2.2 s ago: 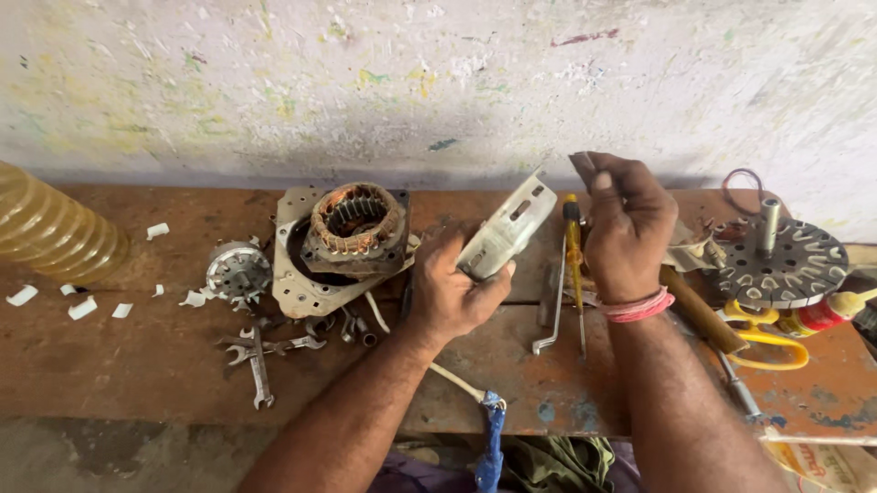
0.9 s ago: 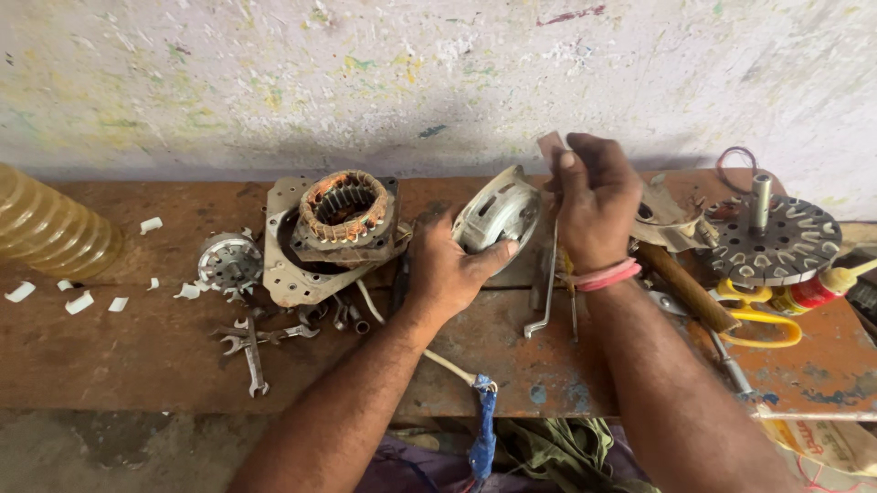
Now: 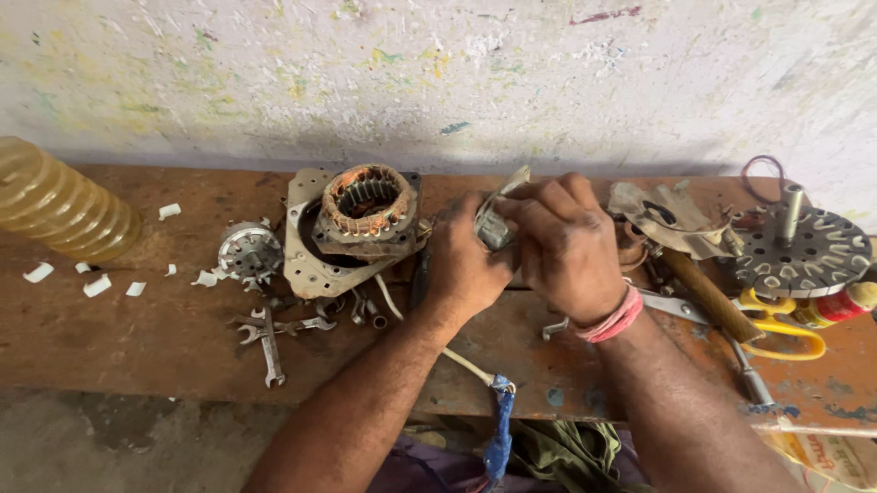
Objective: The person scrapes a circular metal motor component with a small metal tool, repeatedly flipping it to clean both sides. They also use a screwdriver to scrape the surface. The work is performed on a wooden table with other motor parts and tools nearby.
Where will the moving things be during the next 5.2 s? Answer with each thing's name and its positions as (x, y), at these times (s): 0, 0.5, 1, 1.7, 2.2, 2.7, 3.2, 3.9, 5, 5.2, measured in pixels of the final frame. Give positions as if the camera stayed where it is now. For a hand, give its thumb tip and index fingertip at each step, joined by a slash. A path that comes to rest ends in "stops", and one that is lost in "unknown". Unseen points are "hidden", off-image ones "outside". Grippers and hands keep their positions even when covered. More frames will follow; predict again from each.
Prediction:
round silver motor end cover: (496, 219) (508, 224) (516, 252) (499, 252) (499, 252) (499, 252) (513, 245) stops
small piece of sandpaper: (538, 176) (541, 181) (587, 161) (584, 164) (558, 187) (539, 195) hidden hidden hidden hidden
left hand: (516, 244)/(500, 208) (517, 238)/(500, 200) (510, 237)/(482, 199) (573, 308)/(595, 235) unknown
right hand: (534, 204)/(516, 195) (557, 186)/(545, 179) (610, 153)/(599, 148) (606, 156)/(597, 156) (560, 183)/(555, 181) (542, 209)/(544, 183) (533, 214)/(534, 205) (529, 221)/(524, 216) (529, 217)/(524, 212) (537, 221)/(535, 216)

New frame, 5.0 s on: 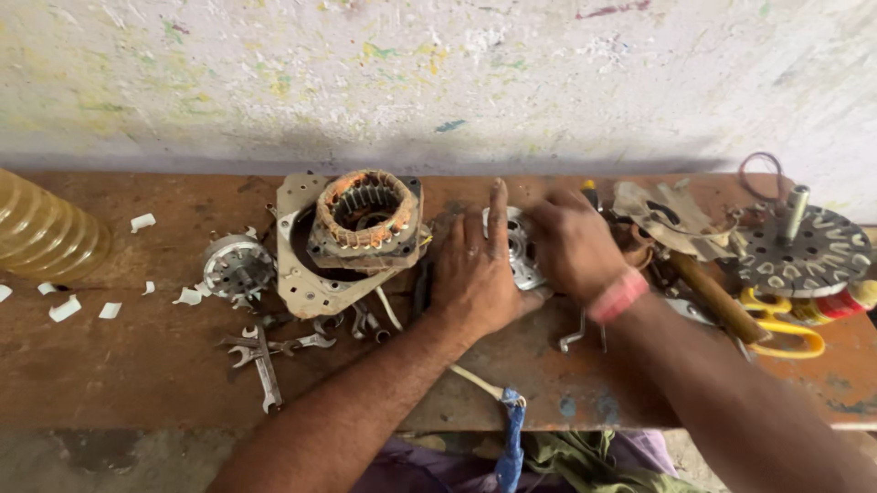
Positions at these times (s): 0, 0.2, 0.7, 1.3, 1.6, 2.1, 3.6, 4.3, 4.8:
left hand: (543, 302)/(494, 182) (540, 303)/(498, 186) (542, 304)/(503, 188) (543, 302)/(499, 186) (542, 304)/(500, 189) (542, 306)/(498, 189) (527, 323)/(519, 198) (534, 308)/(492, 187) (534, 305)/(490, 186)
right hand: (529, 224)/(523, 220) (538, 229)/(535, 223) (532, 221)/(533, 221) (541, 224)/(546, 229) (523, 213)/(531, 220) (521, 214)/(518, 214) (550, 248)/(547, 233) (521, 230)/(521, 225) (526, 232)/(526, 225)

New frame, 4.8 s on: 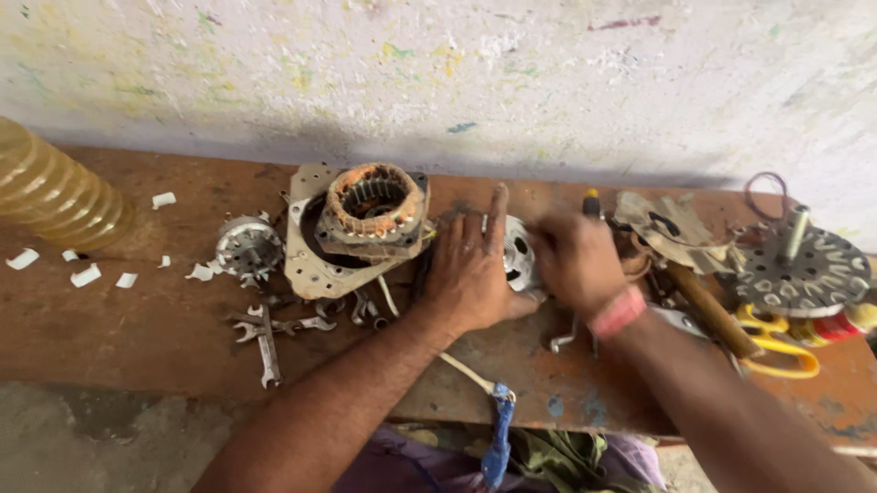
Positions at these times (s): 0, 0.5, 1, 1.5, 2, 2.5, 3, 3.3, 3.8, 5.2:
small piece of sandpaper: hidden hidden hidden hidden hidden hidden hidden hidden (562, 158) (478, 269)
left hand: (534, 306)/(498, 187) (536, 303)/(502, 186) (533, 306)/(502, 189) (534, 304)/(501, 186) (534, 301)/(499, 184) (531, 299)/(496, 182) (532, 303)/(496, 186) (532, 303)/(493, 182) (549, 294)/(499, 180) (480, 258)/(470, 244)
right hand: (531, 234)/(531, 227) (546, 227)/(549, 207) (539, 224)/(544, 220) (537, 221)/(541, 217) (540, 223)/(541, 220) (530, 223)/(534, 220) (530, 222)/(535, 227) (529, 222)/(531, 223) (558, 167)/(555, 164) (495, 320)/(499, 216)

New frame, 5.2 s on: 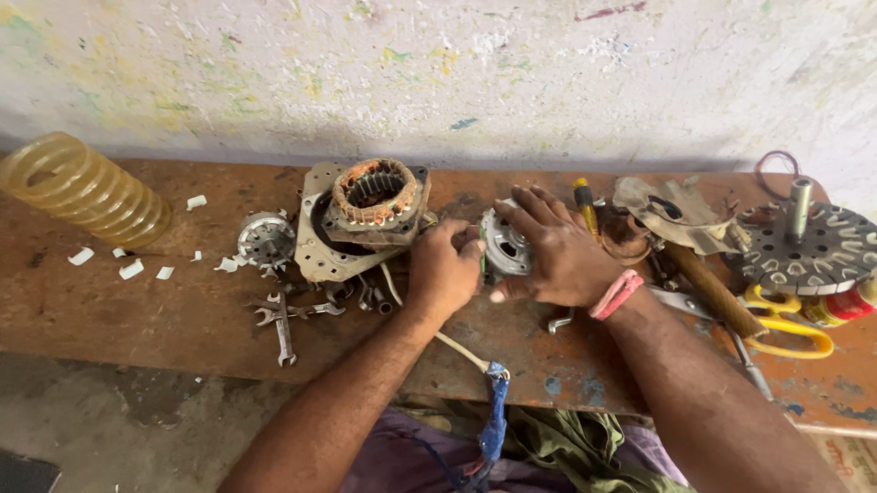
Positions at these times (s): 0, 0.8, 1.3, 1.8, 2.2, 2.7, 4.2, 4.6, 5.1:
small piece of sandpaper: (482, 255) hidden hidden hidden hidden hidden hidden (506, 250) (502, 241)
left hand: (484, 243)/(475, 230) (482, 228)/(480, 222) (484, 226)/(482, 221) (486, 233)/(484, 227) (492, 227)/(487, 223) (493, 243)/(488, 233) (501, 232)/(507, 216) (502, 252)/(500, 243) (502, 246)/(496, 232)
right hand: (499, 302)/(501, 202) (507, 305)/(502, 200) (503, 303)/(509, 193) (504, 303)/(512, 192) (506, 296)/(513, 189) (502, 294)/(521, 186) (508, 288)/(525, 180) (518, 278)/(523, 177) (510, 290)/(528, 176)

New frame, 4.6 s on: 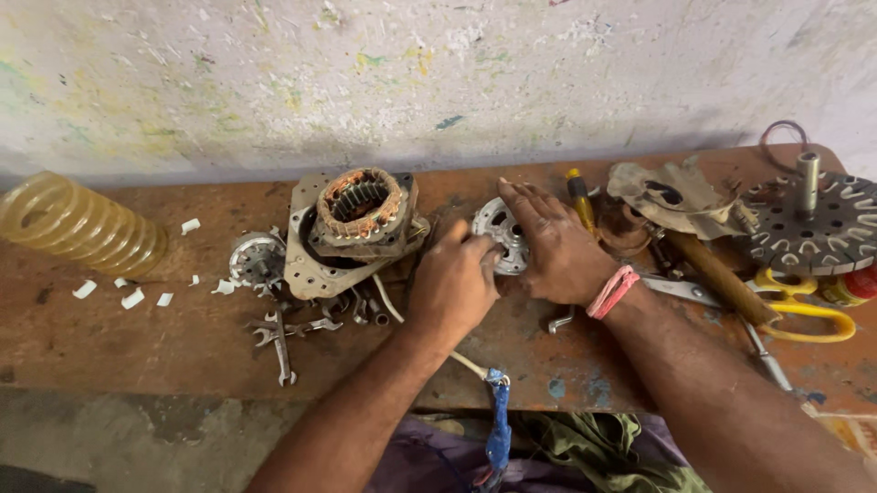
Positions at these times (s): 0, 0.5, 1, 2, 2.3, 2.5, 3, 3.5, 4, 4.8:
small piece of sandpaper: (496, 252) (491, 243) hidden hidden hidden hidden hidden hidden hidden (480, 284)
left hand: (492, 255)/(489, 245) (491, 249)/(484, 234) (489, 239)/(489, 230) (493, 223)/(492, 215) (492, 237)/(491, 231) (494, 239)/(487, 232) (482, 230)/(477, 218) (490, 219)/(484, 209) (486, 222)/(480, 212) (472, 288)/(466, 278)
right hand: (511, 280)/(506, 177) (502, 293)/(511, 175) (499, 294)/(507, 177) (500, 295)/(514, 175) (506, 290)/(517, 171) (504, 289)/(515, 173) (497, 291)/(511, 173) (502, 294)/(512, 175) (503, 299)/(510, 178) (497, 301)/(509, 177)

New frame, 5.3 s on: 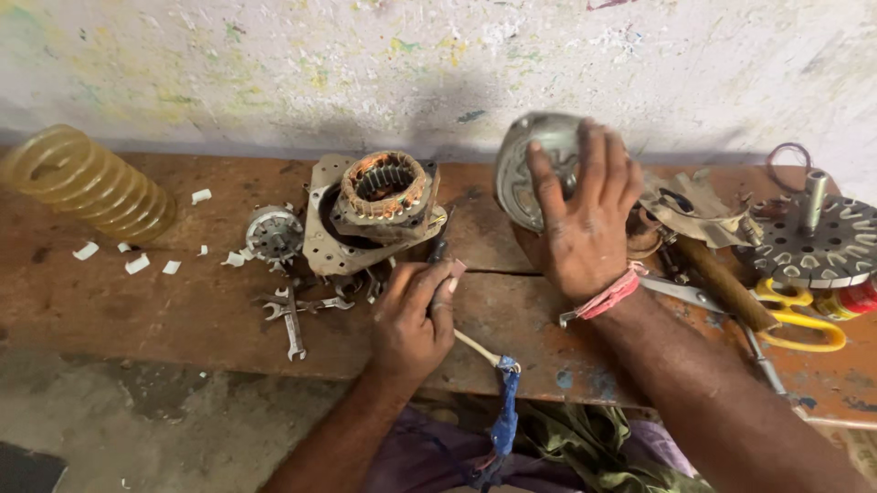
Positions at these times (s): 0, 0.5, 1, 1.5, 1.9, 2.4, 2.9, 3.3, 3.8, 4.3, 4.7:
round silver motor end cover: (548, 171) (545, 196) (518, 239) (537, 250) (533, 236) (524, 220) (527, 220) (523, 224) stops
small piece of sandpaper: (456, 270) (457, 269) (460, 261) (552, 195) (580, 173) (580, 192) hidden hidden hidden (573, 219) (568, 222)
left hand: (451, 280)/(451, 261) (451, 281)/(451, 263) (450, 264)/(450, 247) (537, 205)/(536, 168) (537, 297)/(541, 184) (557, 262)/(511, 173) (543, 272)/(531, 169) (545, 275)/(519, 180) (547, 271)/(517, 182) (553, 260)/(515, 173) (540, 194)/(505, 183)
right hand: (518, 224)/(532, 148) (507, 243)/(525, 167) (506, 289)/(512, 189) (562, 195)/(563, 205) (585, 184)/(584, 171) (573, 196)/(584, 187) (568, 199)/(578, 194) (560, 196)/(566, 195) (556, 191)/(558, 192) (580, 219)/(585, 211) (571, 225)/(568, 215)

